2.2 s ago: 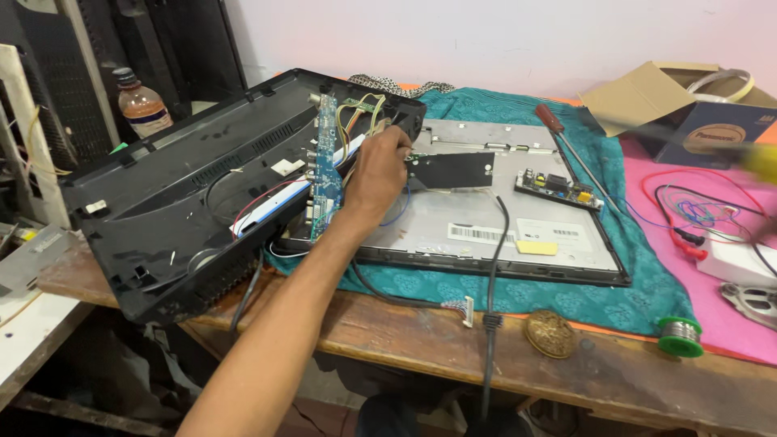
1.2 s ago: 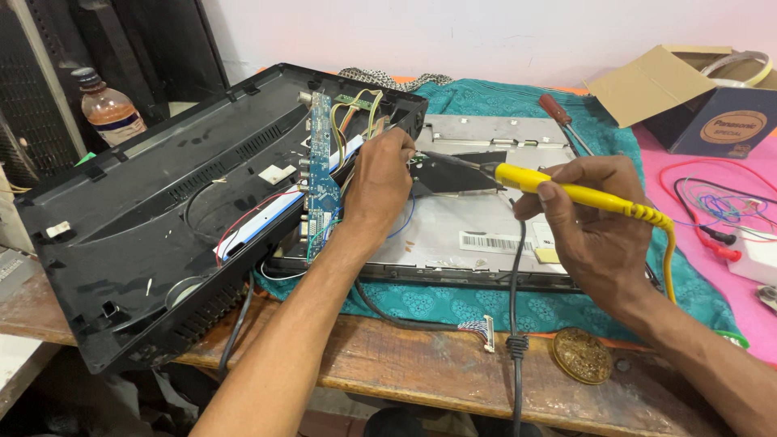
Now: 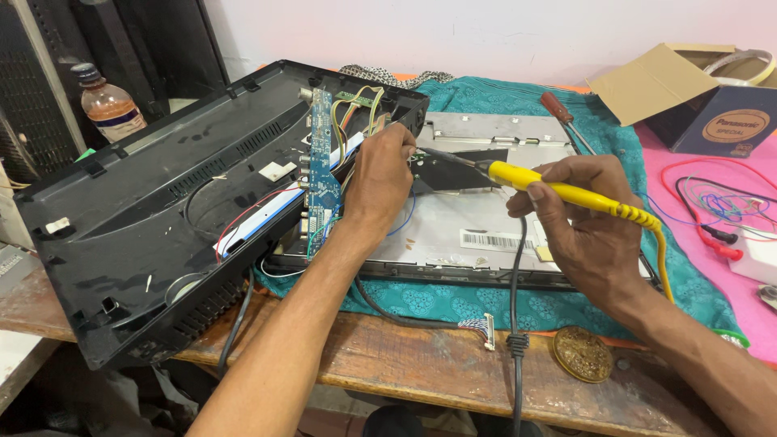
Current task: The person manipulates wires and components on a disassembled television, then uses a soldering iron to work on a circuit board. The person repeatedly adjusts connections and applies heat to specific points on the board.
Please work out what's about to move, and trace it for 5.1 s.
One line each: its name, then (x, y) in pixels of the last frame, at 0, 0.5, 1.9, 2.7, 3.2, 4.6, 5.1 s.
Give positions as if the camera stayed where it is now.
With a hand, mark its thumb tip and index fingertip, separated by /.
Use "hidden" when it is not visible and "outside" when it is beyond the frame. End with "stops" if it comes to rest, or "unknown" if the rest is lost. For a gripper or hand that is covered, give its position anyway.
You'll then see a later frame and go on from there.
yellow soldering iron: (535, 183) (534, 183) (550, 144) (511, 130) (510, 130) (510, 130) (606, 109)
left hand: (412, 146)/(411, 149) (411, 146)/(410, 147) (401, 148)/(405, 137) (397, 161)/(404, 135) (394, 176)/(407, 161) (415, 160)/(415, 156) (412, 162)/(421, 157)
right hand: (534, 189)/(557, 175) (532, 189)/(554, 174) (545, 157)/(539, 141) (493, 179)/(497, 148) (497, 178)/(499, 148) (495, 179)/(499, 148) (617, 99)/(587, 94)

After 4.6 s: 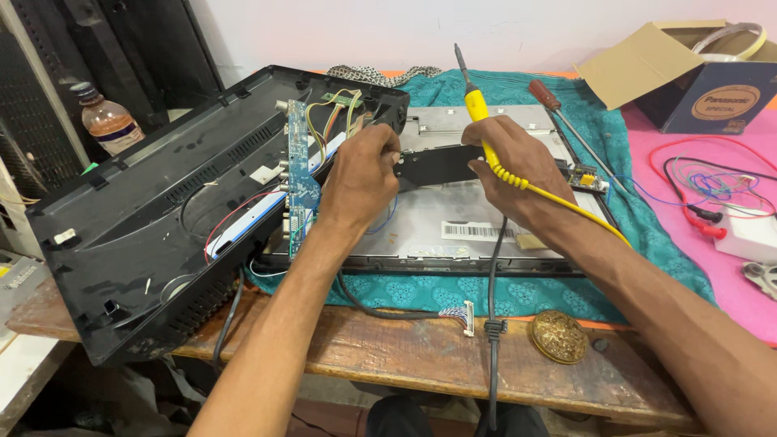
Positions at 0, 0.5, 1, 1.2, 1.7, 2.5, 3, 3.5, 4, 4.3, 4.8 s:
yellow soldering iron: (481, 119) (560, 92) (538, 123) (534, 124) (530, 125) (532, 124) (540, 108) (468, 109) (434, 115) stops
black flat circuit board: (441, 164) (440, 162) (440, 162) (440, 162) (440, 162) (440, 162) (440, 162) (430, 165) (419, 170) stops
right hand: (471, 168)/(471, 137) (566, 81)/(543, 79) (556, 93)/(524, 124) (551, 94)/(519, 124) (545, 94)/(512, 121) (550, 93)/(519, 126) (552, 91)/(526, 96) (449, 146)/(457, 117) (410, 158)/(421, 122) (406, 150)/(425, 116) (409, 155)/(425, 114)

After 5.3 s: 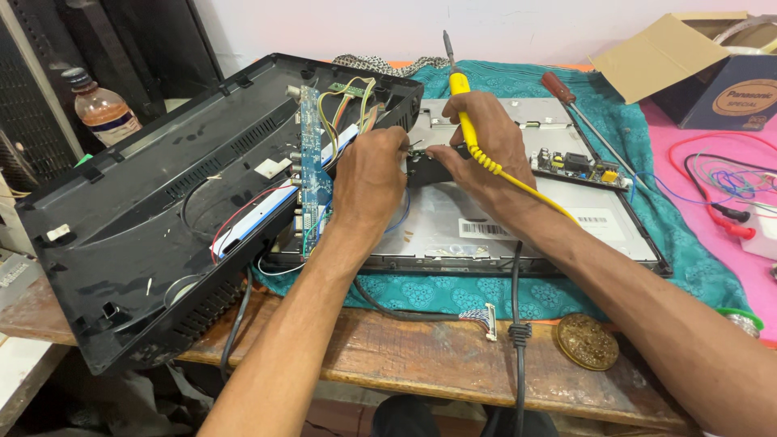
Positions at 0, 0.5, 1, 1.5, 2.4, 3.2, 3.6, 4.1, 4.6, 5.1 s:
thin blue wire: (404, 214) (406, 211) (404, 216) (403, 218) (404, 220) (412, 220) (408, 227) (406, 243) (405, 224) (407, 222)
left hand: (399, 152)/(405, 146) (399, 152)/(404, 142) (395, 174)/(400, 162) (404, 156)/(401, 147) (404, 170)/(401, 162) (407, 155)/(407, 147) (411, 152)/(403, 153) (408, 160)/(401, 160) (402, 152)/(402, 152) (399, 154)/(401, 146)

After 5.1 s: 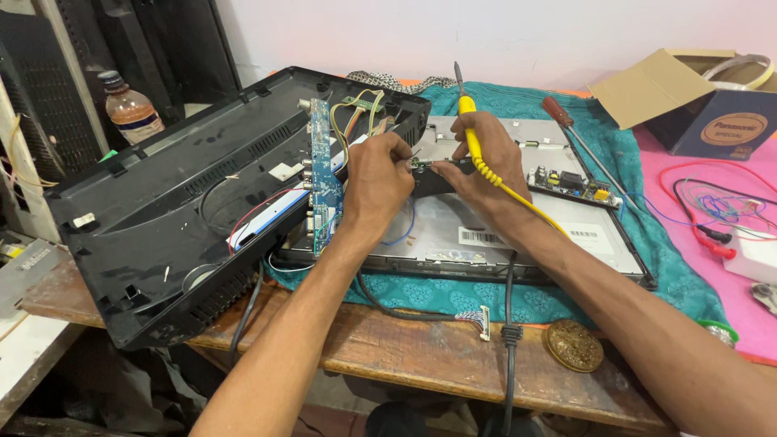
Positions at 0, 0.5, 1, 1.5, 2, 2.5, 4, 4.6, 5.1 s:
yellow soldering iron: (470, 127) (470, 127) (471, 128) (470, 128) (471, 128) (471, 126) (551, 94) (491, 127) (483, 139)
black flat circuit board: (442, 178) (442, 178) (444, 178) (444, 178) (445, 177) (447, 176) (458, 177) stops
left hand: (405, 162)/(408, 154) (409, 153)/(409, 148) (413, 153)/(416, 151) (410, 152)/(413, 152) (411, 159)/(413, 156) (415, 163)/(415, 160) (411, 167)/(415, 158) (409, 155)/(407, 154) (392, 156)/(408, 130)
right hand: (433, 167)/(457, 128) (434, 168)/(458, 128) (435, 167)/(457, 129) (435, 167)/(457, 130) (435, 165)/(458, 130) (435, 166)/(458, 130) (556, 86)/(537, 80) (479, 141)/(476, 127) (472, 169)/(472, 138)

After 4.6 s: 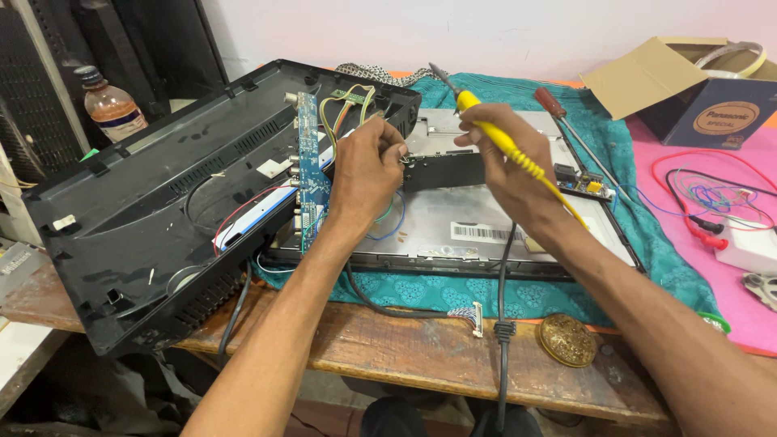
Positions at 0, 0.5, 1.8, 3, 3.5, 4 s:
yellow soldering iron: (482, 119) (474, 131) (473, 131) (455, 125) stops
black flat circuit board: (448, 171) (445, 173) (442, 173) (431, 173) stops
thin blue wire: (399, 222) (398, 220) (397, 219) (408, 204) hidden hidden
left hand: (399, 148)/(398, 148) (382, 150)/(398, 123) (393, 172)/(397, 158) (397, 162)/(400, 157) (401, 161)/(406, 154) (402, 160)/(410, 152)
right hand: (471, 133)/(467, 118) (464, 162)/(463, 130) (456, 162)/(461, 129) (419, 165)/(442, 122) stops

